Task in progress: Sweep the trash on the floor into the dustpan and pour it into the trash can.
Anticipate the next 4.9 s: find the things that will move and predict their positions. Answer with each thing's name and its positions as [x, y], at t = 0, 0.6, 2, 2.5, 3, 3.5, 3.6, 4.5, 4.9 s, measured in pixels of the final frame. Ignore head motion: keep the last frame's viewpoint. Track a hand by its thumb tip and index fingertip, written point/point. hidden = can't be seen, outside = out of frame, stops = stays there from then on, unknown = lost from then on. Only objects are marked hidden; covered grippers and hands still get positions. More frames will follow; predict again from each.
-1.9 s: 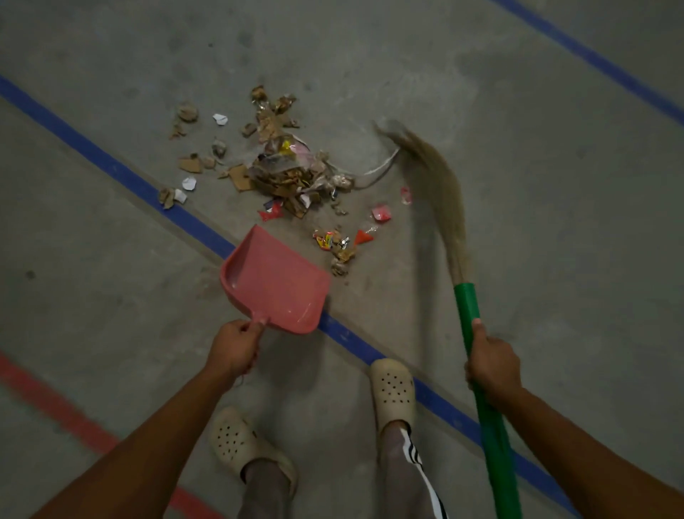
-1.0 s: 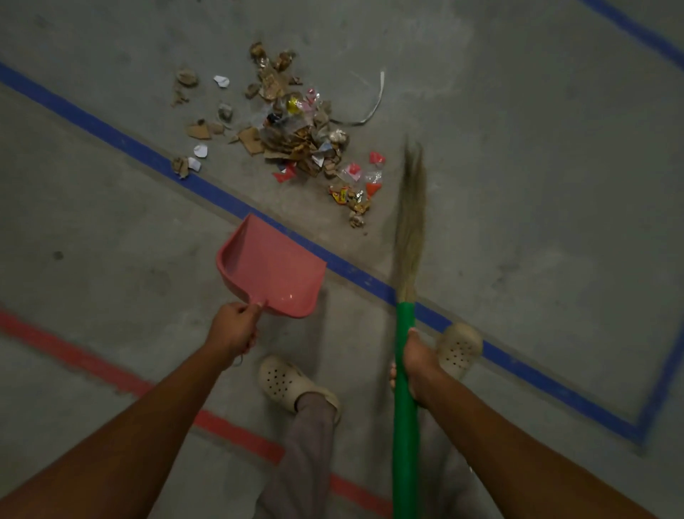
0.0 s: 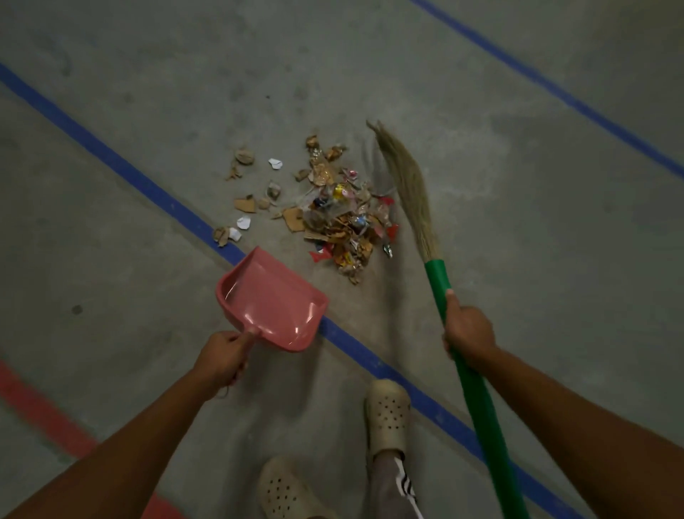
pink plastic dustpan: [273, 302] [307, 257] [313, 297] [311, 288] [314, 281] [275, 306] [228, 360] hidden hidden
grass broom with green handle: [436, 270] [388, 253] [398, 324] [414, 278] [373, 314] [465, 373] [564, 478] hidden hidden
large bunch of wrappers and cardboard scraps: [340, 219] [328, 220] [324, 277] [322, 265] [317, 263] [250, 249] [163, 273] hidden hidden
left hand: [258, 325]/[249, 353] [293, 267]/[285, 288] [298, 311]/[289, 338] [292, 301]/[286, 328] [303, 295]/[299, 323] [258, 344]/[236, 451] [191, 436]/outside unknown
right hand: [449, 291]/[442, 332] [400, 266]/[409, 293] [413, 345]/[418, 374] [426, 293]/[425, 325] [390, 329]/[401, 362] [530, 437]/outside outside unknown

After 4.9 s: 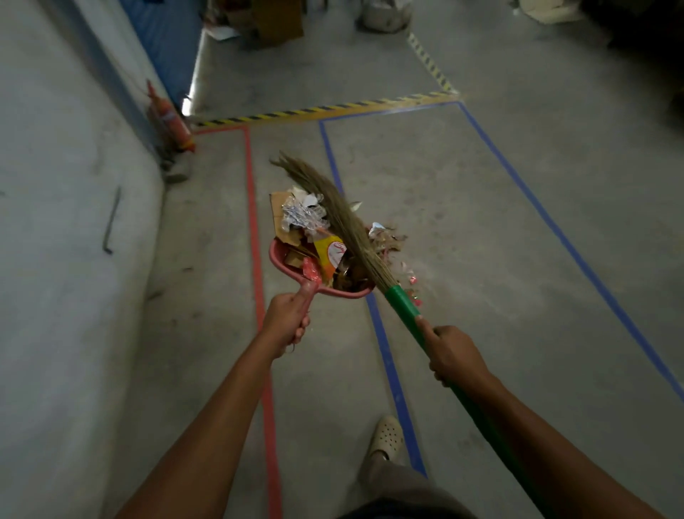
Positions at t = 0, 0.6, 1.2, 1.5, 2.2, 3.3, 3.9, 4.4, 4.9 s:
pink plastic dustpan: [323, 260] outside outside outside outside outside outside outside outside
grass broom with green handle: [397, 294] [157, 489] outside outside outside outside outside outside outside
large bunch of wrappers and cardboard scraps: [321, 238] [51, 424] outside outside outside outside stops
left hand: [313, 280]/[308, 309] outside outside outside outside outside outside unknown
right hand: [417, 317]/[422, 349] [197, 510]/outside outside outside outside outside outside outside outside

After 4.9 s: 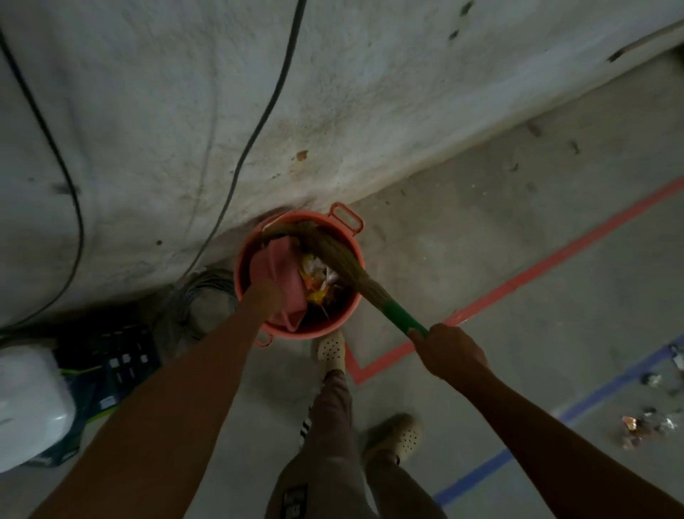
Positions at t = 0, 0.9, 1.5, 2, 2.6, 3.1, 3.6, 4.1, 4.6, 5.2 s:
pink plastic dustpan: [280, 280] [593, 439] outside outside outside outside outside outside outside outside
grass broom with green handle: [391, 309] outside outside outside outside outside outside outside outside outside
left hand: [283, 306]/[270, 306] [569, 490]/[528, 484] outside outside outside outside outside outside outside outside
right hand: [411, 327]/[430, 350] outside outside outside outside outside outside outside outside outside

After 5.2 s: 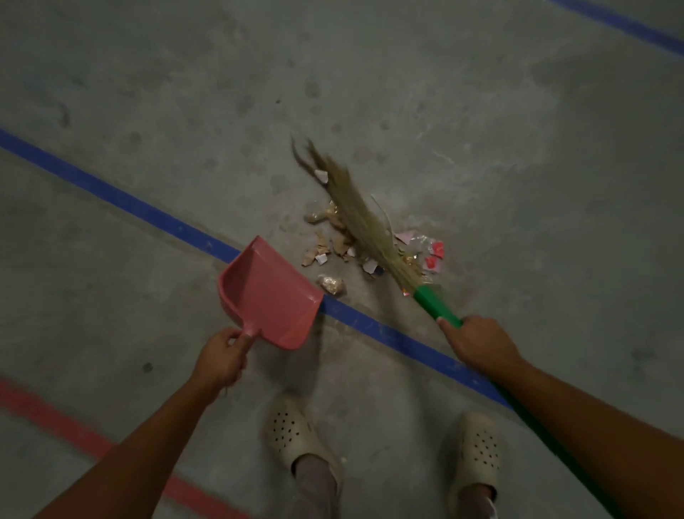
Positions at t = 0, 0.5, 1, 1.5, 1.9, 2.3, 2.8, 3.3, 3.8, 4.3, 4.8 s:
pink plastic dustpan: [270, 295] [274, 307] [330, 270] [329, 267] [281, 272] [256, 288] [285, 261] [297, 312] [326, 304] [298, 300] [296, 287]
grass broom with green handle: [425, 294] [503, 353] [420, 347] [438, 359] [434, 309] [398, 302] [404, 346] [456, 408] [405, 395] [416, 308] [388, 353]
small bunch of brown paper scraps and wrappers: [353, 238] [362, 260] [355, 259] [336, 266] [291, 274] [266, 289] [295, 260] [304, 312] [332, 298] [305, 296] [296, 283]
left hand: [255, 322]/[252, 343] [241, 327]/[234, 338] [295, 290]/[283, 303] [309, 295]/[299, 313] [255, 308]/[248, 328] [225, 319]/[218, 340] [263, 286]/[250, 307] [266, 337]/[247, 360] [309, 334]/[296, 354] [279, 331]/[270, 354] [279, 310]/[270, 333]
right hand: [438, 317]/[460, 343] [511, 389]/[513, 428] [427, 376]/[432, 397] [454, 391]/[461, 401] [454, 335]/[458, 361] [414, 324]/[422, 352] [422, 374]/[430, 383] [466, 440]/[459, 475] [420, 430]/[421, 457] [430, 331]/[434, 362] [410, 375]/[420, 399]

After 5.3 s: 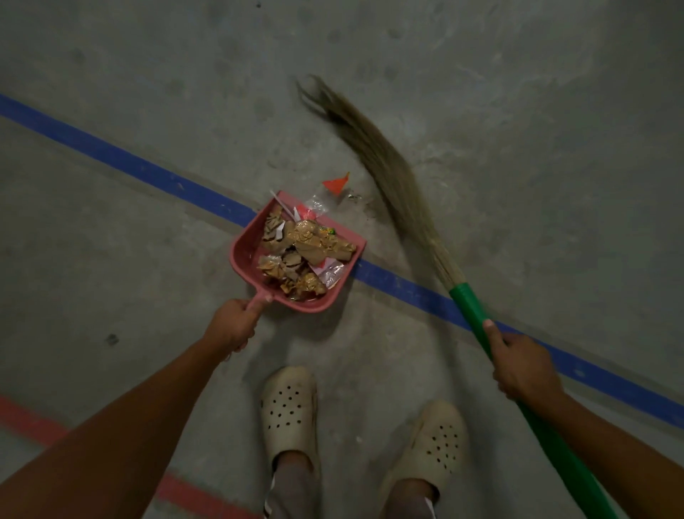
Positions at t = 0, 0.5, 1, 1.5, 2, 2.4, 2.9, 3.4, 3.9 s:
pink plastic dustpan: [297, 254] [298, 252] [303, 242] [303, 239] hidden hidden hidden hidden hidden
grass broom with green handle: [462, 293] [458, 360] [438, 247] [402, 331] hidden hidden hidden hidden hidden
small bunch of brown paper scraps and wrappers: [305, 254] [296, 257] [303, 246] [300, 246] [320, 94] hidden hidden hidden hidden
left hand: [270, 292]/[256, 321] [274, 283]/[262, 312] [278, 276]/[264, 306] [286, 268]/[271, 314] unknown
right hand: [487, 321]/[491, 357] [507, 392]/[515, 418] [463, 265]/[468, 315] [436, 357]/[448, 416] unknown

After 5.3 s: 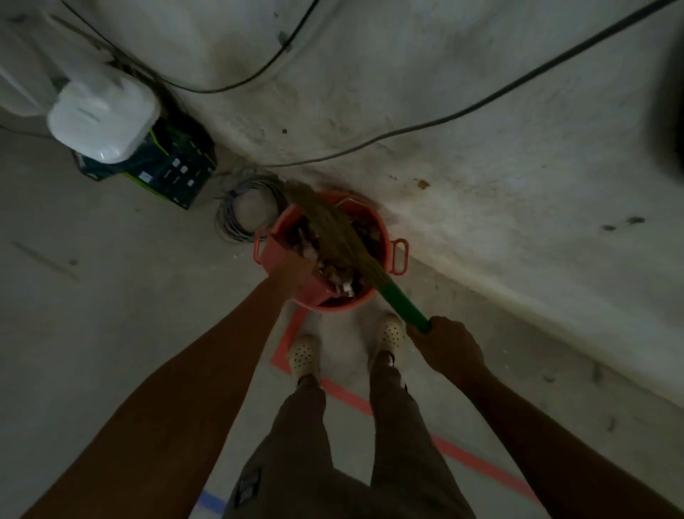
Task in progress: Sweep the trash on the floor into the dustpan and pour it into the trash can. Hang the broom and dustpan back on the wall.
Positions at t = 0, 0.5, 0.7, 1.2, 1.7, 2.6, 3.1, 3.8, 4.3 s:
pink plastic dustpan: hidden hidden hidden [298, 410] outside outside outside hidden hidden
grass broom with green handle: [388, 289] [379, 326] [385, 348] [419, 486] outside outside outside hidden hidden
right hand: [409, 324]/[425, 338] [382, 368]/[397, 390] [388, 395]/[400, 421] outside outside outside outside unknown

